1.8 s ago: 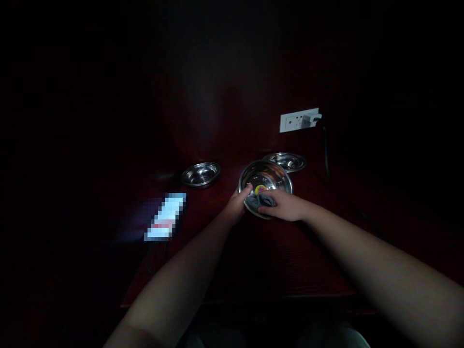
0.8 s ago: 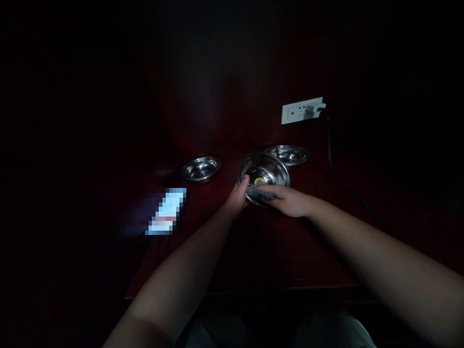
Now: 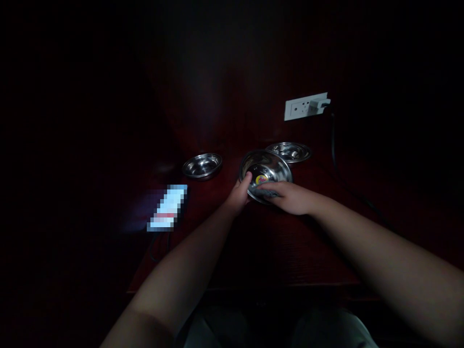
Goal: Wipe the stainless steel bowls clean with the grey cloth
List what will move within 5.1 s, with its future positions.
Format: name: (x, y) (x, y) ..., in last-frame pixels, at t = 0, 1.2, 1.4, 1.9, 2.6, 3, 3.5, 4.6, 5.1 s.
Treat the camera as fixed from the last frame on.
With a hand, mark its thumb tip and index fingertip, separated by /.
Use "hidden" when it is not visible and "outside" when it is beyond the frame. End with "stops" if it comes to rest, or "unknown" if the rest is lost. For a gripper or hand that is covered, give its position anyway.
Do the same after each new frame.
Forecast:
left hand: (250, 171)/(253, 169) (263, 181)/(263, 175) (260, 178)/(263, 175) (254, 173)/(261, 171) (262, 181)/(260, 172) (261, 180)/(261, 174) (259, 177)/(262, 175) stops
right hand: (266, 198)/(252, 196) (263, 195)/(259, 199) (264, 196)/(263, 200) (265, 197)/(264, 199) stops

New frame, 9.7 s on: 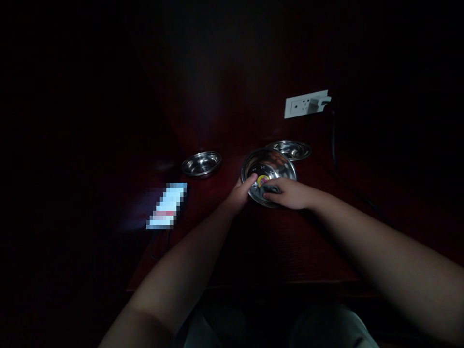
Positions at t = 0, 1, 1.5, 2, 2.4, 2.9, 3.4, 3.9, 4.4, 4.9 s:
grey cloth: (268, 191) (269, 190) (270, 190) (273, 193) (271, 190) (269, 192) (265, 193) (265, 193) (257, 192) (261, 191)
left hand: (257, 174)/(258, 168) (257, 174)/(259, 169) (257, 174)/(260, 170) (258, 175)/(261, 172) (254, 173)/(262, 171) (263, 182)/(264, 176) (259, 176)/(263, 174) (258, 175)/(264, 174) (252, 170)/(257, 169) (251, 171)/(256, 168)
right hand: (264, 197)/(260, 197) (264, 196)/(261, 198) (264, 196)/(261, 198) (270, 198)/(269, 199) (267, 197)/(265, 199) (264, 197)/(258, 199) (262, 199)/(254, 197) (261, 198)/(258, 199) (254, 202)/(241, 190) (260, 200)/(253, 199)

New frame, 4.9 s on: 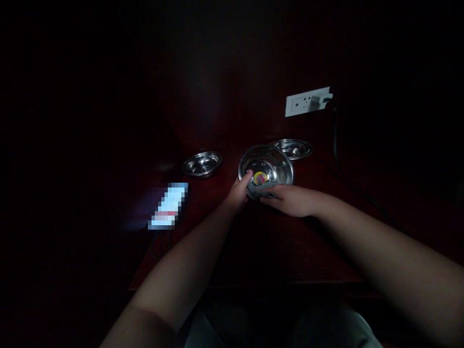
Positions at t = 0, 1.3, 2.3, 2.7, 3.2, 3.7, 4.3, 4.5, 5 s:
grey cloth: (262, 190) (265, 187) (263, 191) (265, 189) (268, 187) (270, 186) (267, 192) (268, 192) (263, 189)
left hand: (251, 170)/(256, 167) (255, 172)/(257, 168) (254, 171)/(258, 169) (258, 173)/(258, 168) (264, 178)/(260, 168) (260, 175)/(256, 166) (264, 180)/(257, 168) (259, 177)/(253, 167) (253, 171)/(256, 169)
right hand: (260, 199)/(253, 199) (268, 188)/(269, 191) (265, 192)/(262, 196) (268, 188)/(265, 192) (269, 185)/(268, 188) (273, 186)/(272, 187) (266, 189)/(265, 190) stops

